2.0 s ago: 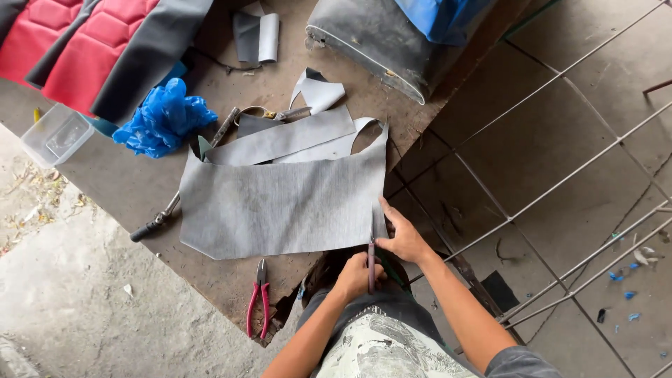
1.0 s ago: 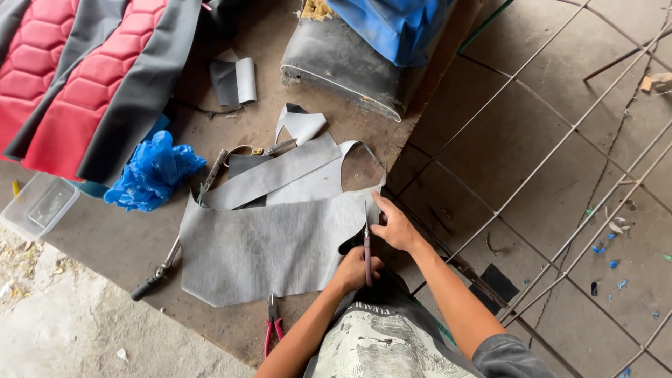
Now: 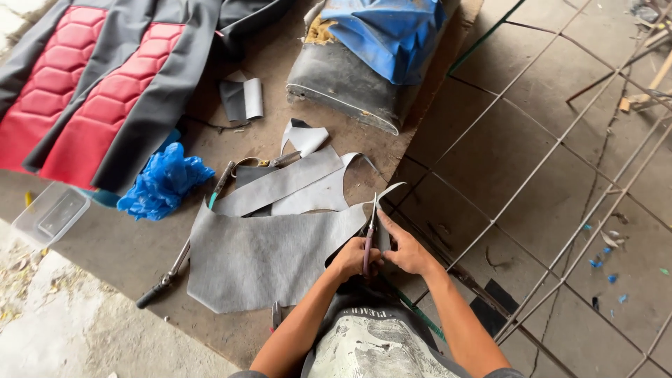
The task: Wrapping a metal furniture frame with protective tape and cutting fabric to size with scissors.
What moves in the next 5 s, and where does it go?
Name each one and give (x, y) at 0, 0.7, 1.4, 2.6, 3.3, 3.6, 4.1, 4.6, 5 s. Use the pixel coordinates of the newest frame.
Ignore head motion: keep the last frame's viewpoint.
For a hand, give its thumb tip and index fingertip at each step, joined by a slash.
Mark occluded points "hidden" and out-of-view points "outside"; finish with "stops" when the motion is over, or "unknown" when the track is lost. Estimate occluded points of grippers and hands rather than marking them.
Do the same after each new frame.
scissors with mauve handles: (370, 235) (329, 255) (354, 333) (369, 320) (372, 307) (375, 293) (381, 273) (390, 253) (390, 247)
large gray fabric sheet: (271, 256) (282, 256) (282, 256) (287, 257) (291, 258) (293, 257) (291, 259) (294, 253) (287, 252)
bunch of gray fabric strips: (386, 215) (380, 272) (362, 301) (375, 307) (387, 274) (393, 261) (401, 240) (408, 241) (418, 248)
left hand: (382, 257)/(380, 261) (353, 276)/(351, 260) (368, 352)/(353, 347) (382, 336)/(370, 330) (382, 318)/(373, 327) (385, 307)/(374, 315) (386, 307)/(375, 303) (402, 277)/(389, 280) (406, 269)/(403, 269)
right hand: (385, 252)/(378, 210) (373, 263)/(369, 261) (352, 283)/(360, 276) (366, 294)/(370, 295) (373, 268)/(379, 273) (376, 271)/(389, 277) (384, 252)/(387, 245) (397, 256)/(409, 264) (413, 262)/(422, 237)

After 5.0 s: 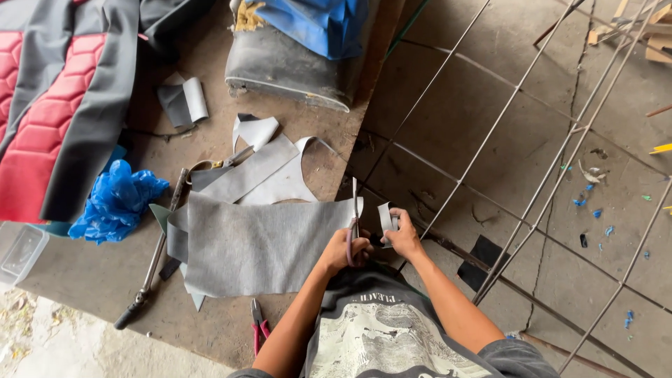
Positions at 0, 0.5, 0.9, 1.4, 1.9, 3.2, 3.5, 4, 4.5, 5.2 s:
scissors with mauve handles: (353, 226) (313, 306) (318, 310) (326, 319) (336, 307) (371, 304) (372, 282) (372, 255) (384, 230) (312, 225)
large gray fabric sheet: (265, 245) (265, 245) (265, 245) (265, 245) (282, 247) (305, 252) (306, 251) (299, 250) (305, 227) (266, 214)
bunch of gray fabric strips: (387, 220) (364, 269) (352, 288) (361, 287) (370, 293) (387, 291) (387, 285) (383, 266) (386, 262) (404, 277)
left hand: (371, 245)/(370, 245) (318, 327)/(319, 323) (327, 336)/(318, 335) (343, 329)/(326, 334) (344, 320)/(332, 311) (380, 319)/(372, 318) (378, 301)/(366, 302) (379, 273)/(370, 274) (384, 253)/(376, 252) (325, 229)/(315, 221)
right hand: (383, 235)/(391, 209) (356, 267)/(354, 266) (347, 272)/(346, 270) (340, 261)/(348, 258) (350, 261)/(343, 264) (370, 261)/(370, 260) (376, 260)/(376, 261) (378, 259)/(386, 262) (385, 253)/(392, 260) (401, 277)/(416, 271)

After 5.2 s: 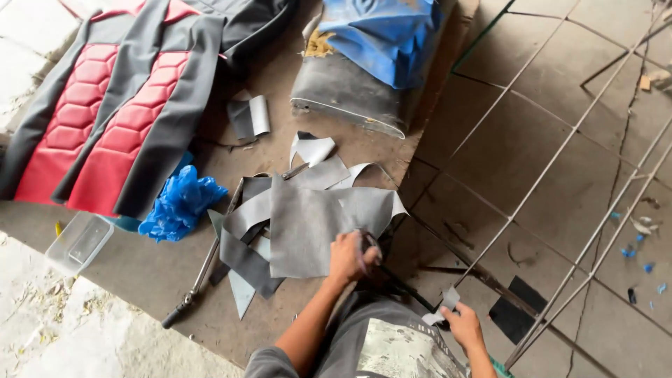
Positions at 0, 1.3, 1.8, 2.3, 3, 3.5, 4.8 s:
scissors with mauve handles: (362, 242) (302, 153) hidden hidden hidden hidden hidden
large gray fabric sheet: (320, 226) (282, 179) (282, 179) hidden hidden hidden hidden
bunch of gray fabric strips: (445, 307) hidden outside outside outside outside hidden
left hand: (373, 248)/(362, 239) (351, 118)/(347, 95) (402, 99)/(390, 86) outside outside outside outside

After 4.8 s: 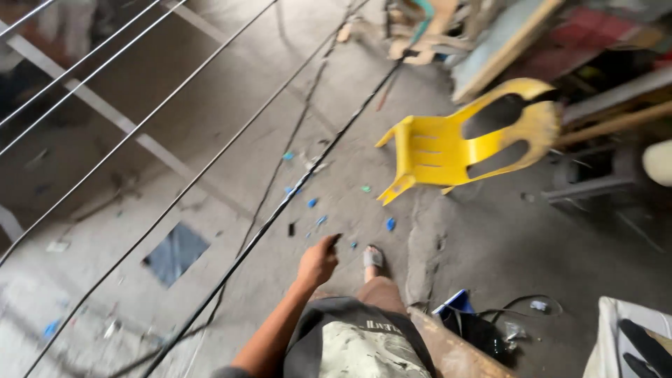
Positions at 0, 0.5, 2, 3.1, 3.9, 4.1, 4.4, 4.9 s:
bunch of gray fabric strips: hidden (462, 202) (409, 34) (461, 130) (468, 102) stops
black and gray fabric strip: (334, 240) (353, 186) (402, 73) (437, 120) (418, 71) (418, 64) (415, 65) (410, 70)
left hand: (334, 255)/(337, 238) (353, 187)/(355, 188) (397, 75)/(402, 77) (437, 119)/(436, 120) (419, 71)/(418, 71) (417, 63)/(416, 63) (414, 64)/(413, 64) (412, 74)/(406, 72)
right hand: (432, 365)/(430, 368) (468, 199)/(462, 205) (416, 34)/(422, 37) (471, 130)/(468, 129) (413, 47)/(409, 53) (409, 48)/(415, 56) (408, 58)/(405, 64) (407, 58)/(412, 63)

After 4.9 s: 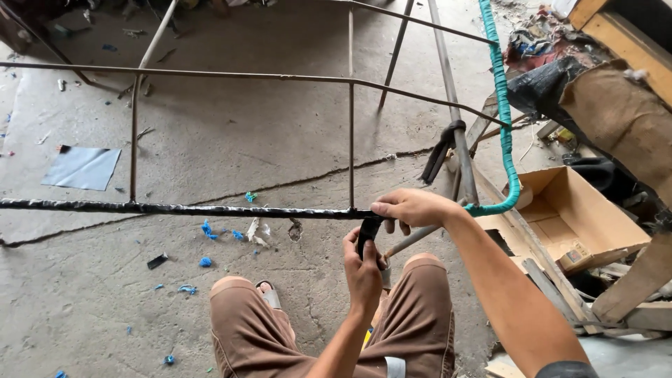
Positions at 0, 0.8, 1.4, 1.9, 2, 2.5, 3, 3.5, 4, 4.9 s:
black and gray fabric strip: (369, 231) (381, 341) (345, 276) (353, 272) (355, 273) (357, 279) (359, 278) (374, 283) (367, 283) (363, 307)
left hand: (369, 241)/(367, 231) (387, 373)/(387, 361) (359, 281)/(355, 261) (365, 274)/(369, 281) (368, 274)/(371, 277) (355, 280)/(363, 280) (351, 275)/(371, 286) (399, 298)/(407, 313) (374, 295)/(388, 311) (358, 272)/(370, 281)
right hand: (372, 209)/(381, 225) (342, 241)/(348, 241) (372, 251)/(370, 257) (373, 259)/(364, 259) (372, 257)/(365, 259) (370, 277)/(364, 265) (370, 268)/(366, 264) (366, 269)/(365, 258) (373, 256)/(395, 271) (373, 272)/(375, 266)

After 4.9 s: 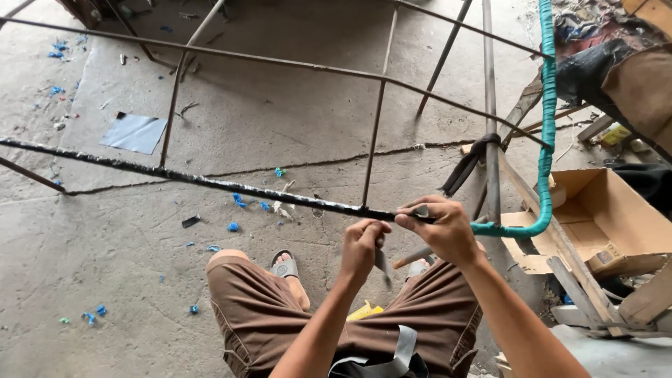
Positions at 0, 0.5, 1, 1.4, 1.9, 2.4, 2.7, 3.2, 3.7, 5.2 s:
black and gray fabric strip: (382, 252) (402, 231) (384, 191) (382, 228) (396, 230) (401, 226) (398, 238) (406, 211) (405, 231) (418, 250)
left hand: (381, 222)/(392, 231) (406, 236)/(413, 243) (396, 200)/(393, 204) (381, 231)/(374, 212) (394, 230)/(398, 229) (400, 216)/(410, 226) (387, 255)/(393, 274) (400, 213)/(391, 201) (397, 218)/(418, 238) (415, 226)/(421, 244)
right hand: (396, 220)/(398, 215) (407, 216)/(417, 211) (398, 201)/(403, 217) (413, 219)/(402, 211) (408, 215)/(404, 206) (405, 221)/(399, 206) (403, 225)/(404, 218) (407, 221)/(410, 220) (417, 224)/(407, 219) (405, 292)/(406, 289)

